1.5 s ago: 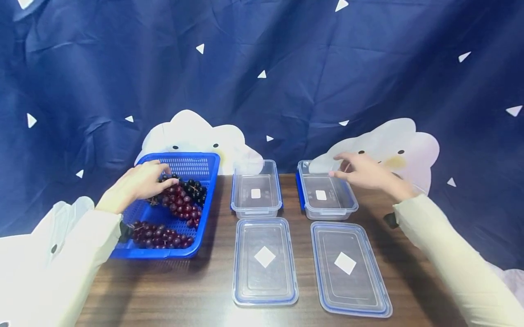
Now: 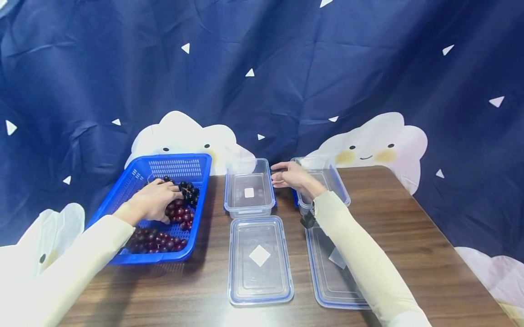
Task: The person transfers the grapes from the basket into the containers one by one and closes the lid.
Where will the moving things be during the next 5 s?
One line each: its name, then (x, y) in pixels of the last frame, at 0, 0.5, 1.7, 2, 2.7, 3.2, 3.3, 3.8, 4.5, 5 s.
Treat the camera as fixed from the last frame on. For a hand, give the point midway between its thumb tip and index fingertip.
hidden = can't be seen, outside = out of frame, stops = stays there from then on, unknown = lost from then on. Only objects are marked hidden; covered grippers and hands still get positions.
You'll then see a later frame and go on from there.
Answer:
bunch of red grapes: (179, 213) (179, 212) (176, 198) (173, 190) (181, 153) (201, 138) (207, 136) (232, 143) (247, 166) (253, 183)
left hand: (183, 210) (180, 208) (174, 195) (172, 186) (179, 154) (203, 139) (208, 136) (234, 141) (248, 161) (254, 176)

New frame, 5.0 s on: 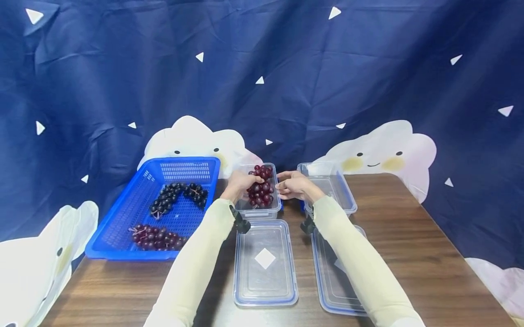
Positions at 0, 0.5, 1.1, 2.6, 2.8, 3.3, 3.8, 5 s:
left hand: (261, 180) (266, 186) (268, 187) (234, 162) (212, 166) (184, 185) (174, 192) (175, 205)

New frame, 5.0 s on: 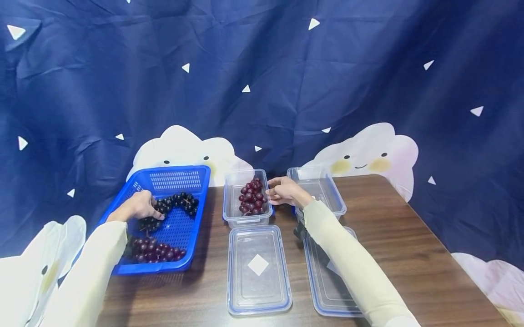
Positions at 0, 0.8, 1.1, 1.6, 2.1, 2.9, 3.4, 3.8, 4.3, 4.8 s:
bunch of black grapes: (156, 213) (157, 194) (165, 183) (183, 170) (210, 170) (230, 173) (234, 189) (236, 196) stops
left hand: (165, 215) (162, 188) (165, 179) (187, 168) (214, 171) (238, 175) (239, 184) (244, 188) (243, 188) (234, 182)

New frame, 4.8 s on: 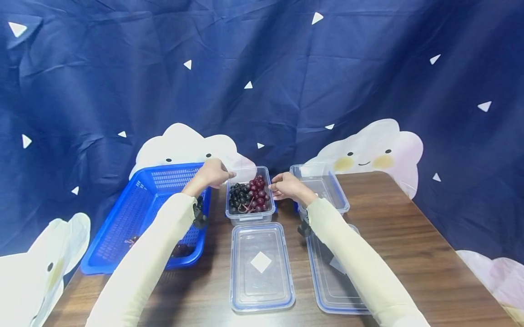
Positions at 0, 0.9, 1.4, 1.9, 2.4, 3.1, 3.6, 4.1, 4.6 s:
bunch of black grapes: (186, 202) (186, 202) (186, 202) (186, 202) (192, 205) (191, 205) (189, 210) (181, 200) (177, 178)
left hand: (236, 179) (198, 194) (198, 200) (201, 201) (204, 202) (202, 205) (198, 209) (196, 195) (196, 171)
right hand: (277, 186) (340, 168) (346, 178) (344, 182) stops

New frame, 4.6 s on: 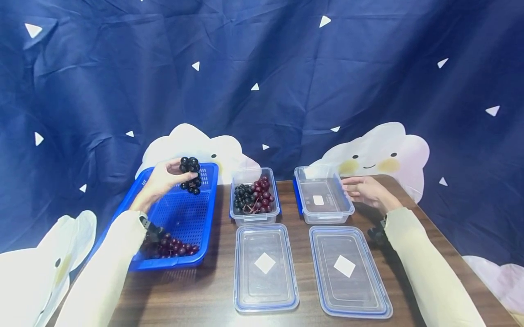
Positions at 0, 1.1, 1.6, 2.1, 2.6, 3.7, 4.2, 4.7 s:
bunch of black grapes: (191, 174) (255, 156) (296, 163) (321, 173) (331, 187) (335, 197) stops
left hand: (202, 171) (265, 152) (306, 159) (328, 174) (338, 184) (340, 195) (336, 191) (304, 185)

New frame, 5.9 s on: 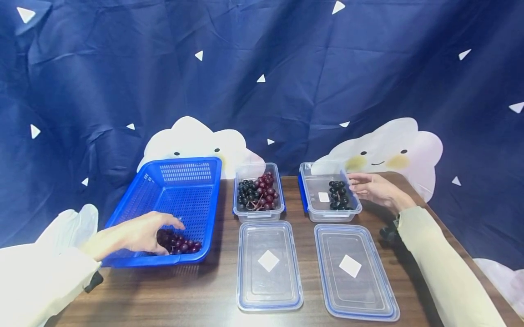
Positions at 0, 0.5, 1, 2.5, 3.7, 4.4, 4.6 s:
bunch of red grapes: (176, 243) (176, 244) (175, 245) (163, 202) (216, 167) (271, 152) (286, 148)
left hand: (184, 241) (182, 245) (181, 247) (176, 196) (227, 162) (283, 146) (296, 142)

